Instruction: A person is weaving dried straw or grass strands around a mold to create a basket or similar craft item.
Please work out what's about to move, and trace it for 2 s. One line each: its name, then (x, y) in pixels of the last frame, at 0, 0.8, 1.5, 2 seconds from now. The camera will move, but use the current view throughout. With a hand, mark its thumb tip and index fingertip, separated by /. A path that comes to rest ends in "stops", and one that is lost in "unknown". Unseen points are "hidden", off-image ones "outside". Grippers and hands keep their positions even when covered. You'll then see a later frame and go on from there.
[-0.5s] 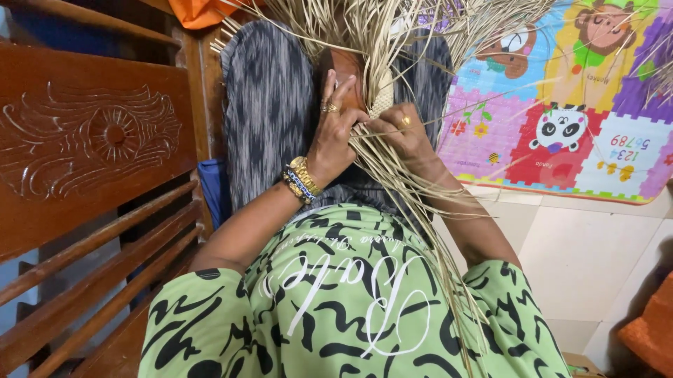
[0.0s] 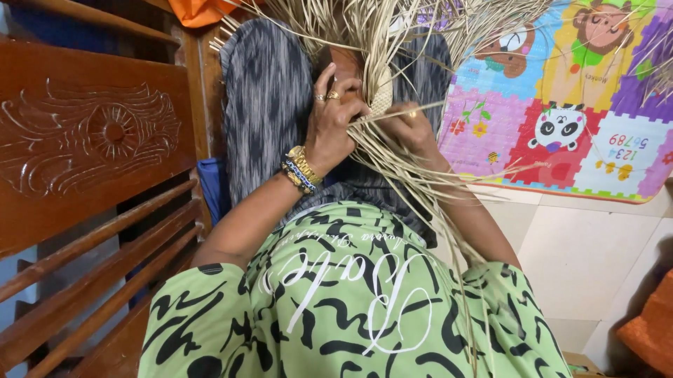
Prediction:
bunch of dried straw strands: (410, 178) (359, 70) (343, 50) (338, 56)
left hand: (353, 120)/(364, 118) (349, 43)/(366, 43) (367, 81)/(316, 27) (361, 122)/(329, 84)
right hand: (375, 125)/(374, 119) (409, 172)/(395, 156) (524, 141)/(524, 134) (379, 112)/(378, 108)

